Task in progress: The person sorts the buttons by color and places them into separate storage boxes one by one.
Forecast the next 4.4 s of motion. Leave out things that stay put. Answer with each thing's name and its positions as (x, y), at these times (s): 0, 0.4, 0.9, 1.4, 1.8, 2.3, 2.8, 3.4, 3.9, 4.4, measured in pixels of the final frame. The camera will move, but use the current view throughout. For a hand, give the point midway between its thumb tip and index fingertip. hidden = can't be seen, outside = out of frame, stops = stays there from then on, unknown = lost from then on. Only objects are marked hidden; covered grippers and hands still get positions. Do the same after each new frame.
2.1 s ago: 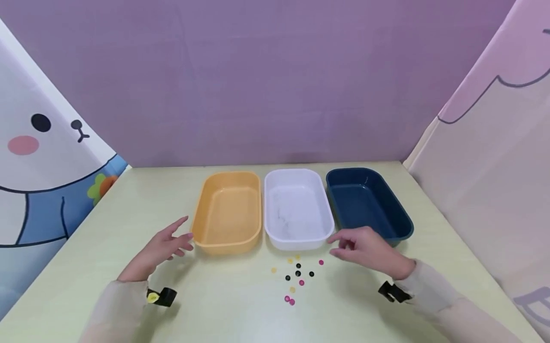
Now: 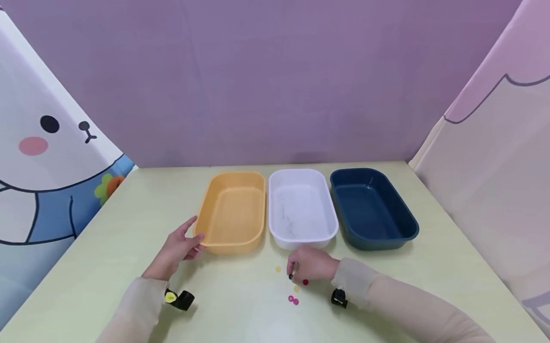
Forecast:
small black button: (290, 276) (291, 277) (292, 277) (286, 274) (274, 250) (258, 229) (244, 218) (230, 208) (226, 209) (225, 213)
right hand: (291, 281) (291, 281) (292, 281) (287, 275) (276, 253) (259, 231) (245, 220) (235, 205) (231, 206) (228, 209)

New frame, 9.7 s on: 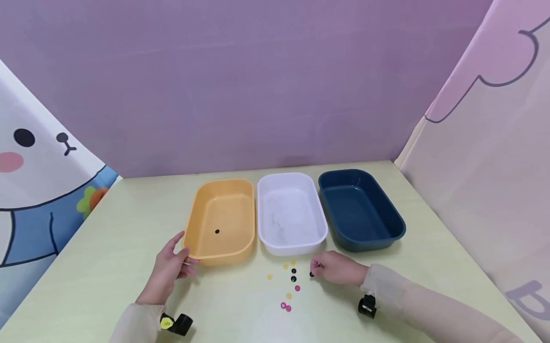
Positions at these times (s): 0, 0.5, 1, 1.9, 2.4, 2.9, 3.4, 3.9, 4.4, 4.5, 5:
small black button: (311, 274) (308, 263) (301, 245) (240, 226) (228, 218) (218, 215) (214, 218) (218, 223) stops
right hand: (315, 275) (309, 262) (301, 245) (241, 228) (228, 218) (218, 216) (219, 213) (220, 212) (229, 229) (237, 234) (272, 258)

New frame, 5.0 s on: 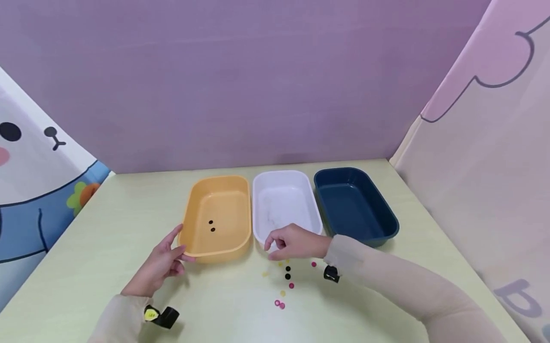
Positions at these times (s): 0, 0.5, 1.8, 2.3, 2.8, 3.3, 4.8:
small black button: (288, 276) (288, 276) (289, 277) (290, 277) (292, 275) (295, 271) (268, 230)
right hand: (265, 257) (283, 271) (289, 281) (290, 282) (292, 280) (293, 275) (266, 234)

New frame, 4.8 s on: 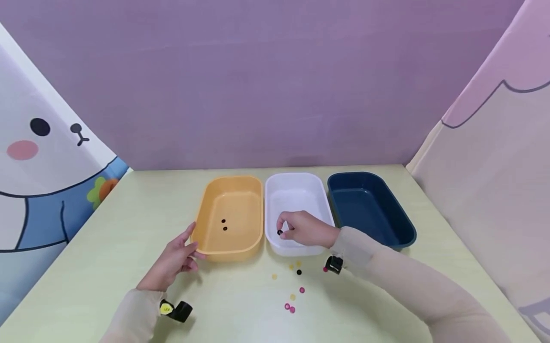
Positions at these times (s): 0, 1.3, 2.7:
small black button: (280, 232) (224, 204) (217, 233)
right hand: (277, 236) (223, 209) (226, 220)

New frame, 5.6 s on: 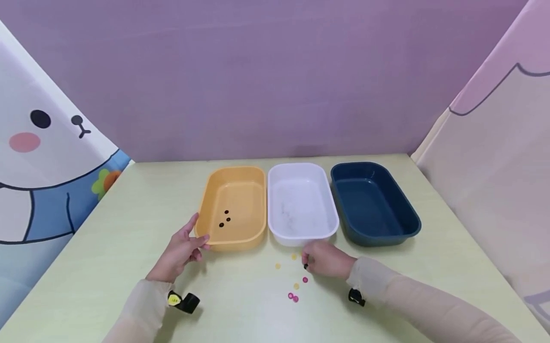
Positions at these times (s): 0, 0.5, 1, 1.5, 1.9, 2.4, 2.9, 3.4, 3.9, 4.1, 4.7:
small black button: (306, 266) (308, 268) (307, 268) (303, 268) (296, 258) (279, 248) (259, 230) (242, 217) (233, 204) (229, 203) (217, 208)
right hand: (306, 270) (309, 272) (310, 271) (304, 270) (298, 261) (280, 251) (261, 234) (245, 221) (237, 206) (235, 200) (219, 206)

